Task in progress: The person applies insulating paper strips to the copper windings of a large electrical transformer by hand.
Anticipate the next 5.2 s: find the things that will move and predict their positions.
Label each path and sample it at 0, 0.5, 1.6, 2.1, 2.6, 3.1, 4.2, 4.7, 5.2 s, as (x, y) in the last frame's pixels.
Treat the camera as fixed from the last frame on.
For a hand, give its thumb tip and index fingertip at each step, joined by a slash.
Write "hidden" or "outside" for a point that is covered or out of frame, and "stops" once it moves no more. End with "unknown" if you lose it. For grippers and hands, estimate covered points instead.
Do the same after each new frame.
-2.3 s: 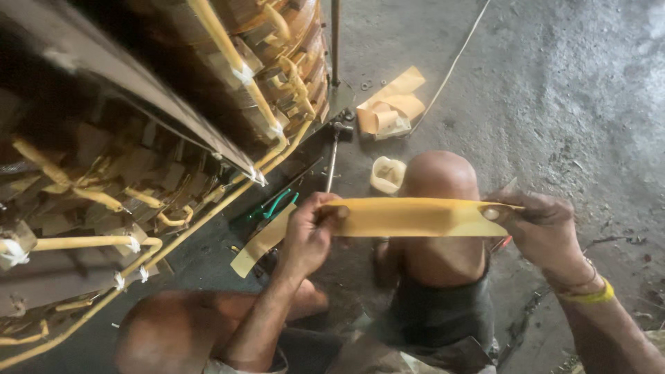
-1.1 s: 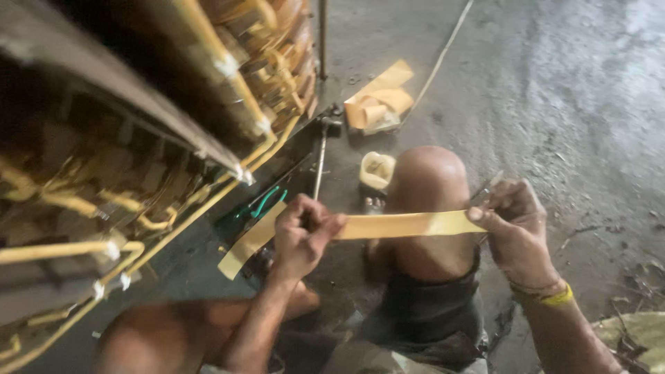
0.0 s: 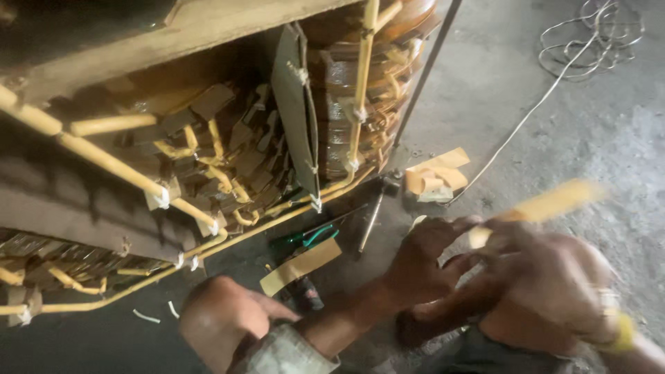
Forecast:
long yellow-orange insulating paper strip: (535, 209) (441, 242) (399, 229) (401, 231) (384, 230) (383, 241) (404, 250) (416, 248) (424, 173)
left hand: (473, 261)/(469, 223) (414, 258)/(412, 252) (394, 232)/(391, 235) (392, 233)/(392, 236) (383, 223)/(384, 226) (381, 219)/(385, 223) (386, 219)/(396, 210) (397, 208)/(408, 196) (397, 146)/(396, 133)
right hand: (479, 260)/(483, 238) (494, 212)/(498, 189) (381, 146)/(378, 135) (386, 157)/(386, 154) (434, 240)/(441, 233) (436, 242)/(446, 241) (401, 196)/(393, 179) (403, 198)/(402, 190) (412, 141)/(408, 121)

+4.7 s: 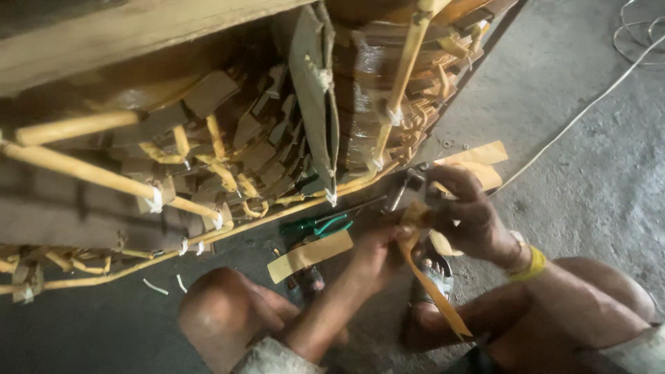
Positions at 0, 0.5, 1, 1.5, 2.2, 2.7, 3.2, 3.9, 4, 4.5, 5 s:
long yellow-orange insulating paper strip: (424, 278) (442, 186) (457, 182) (451, 171) (445, 183) (432, 177) (430, 182) (435, 190) (434, 191) (442, 174) (437, 152)
left hand: (409, 228)/(422, 213) (416, 152)/(417, 135) (429, 153)/(427, 137) (443, 148)/(435, 127) (429, 144)/(434, 136) (421, 142)/(425, 131) (431, 137)/(436, 132) (422, 142)/(422, 136) (410, 141)/(418, 136) (432, 145)/(429, 131) (425, 132)/(426, 123)
right hand: (418, 221)/(418, 213) (438, 154)/(438, 133) (424, 135)/(424, 111) (424, 133)/(441, 120) (432, 133)/(440, 130) (432, 150)/(418, 148) (419, 144)/(408, 136) (434, 147)/(419, 140) (424, 151)/(413, 142) (443, 124)/(444, 122) (431, 168)/(424, 152)

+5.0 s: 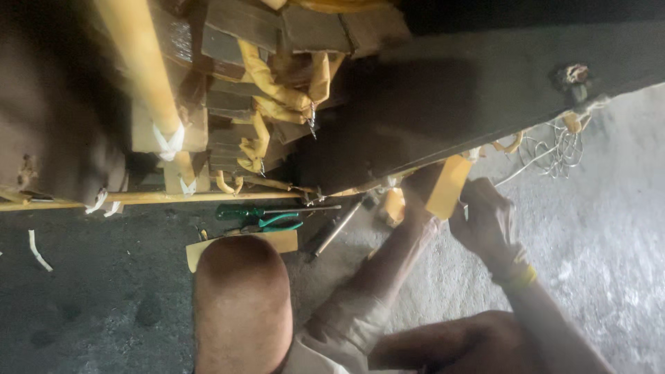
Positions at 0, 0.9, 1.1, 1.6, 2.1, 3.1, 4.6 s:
long yellow-orange insulating paper strip: (449, 186) (464, 171) (468, 173) (463, 164) (454, 181) (454, 176) (449, 176)
left hand: (446, 165)/(449, 159) (447, 176)/(447, 165) (449, 179)/(450, 168) (452, 182)/(451, 173) (450, 182)/(452, 183) (447, 187)/(451, 184) (449, 195)/(438, 191)
right hand: (462, 195)/(458, 180) (459, 196)/(478, 203) (456, 193)/(471, 191) (466, 196)/(462, 174) (476, 191)/(454, 162) (471, 190)/(453, 164) (478, 178)/(475, 165)

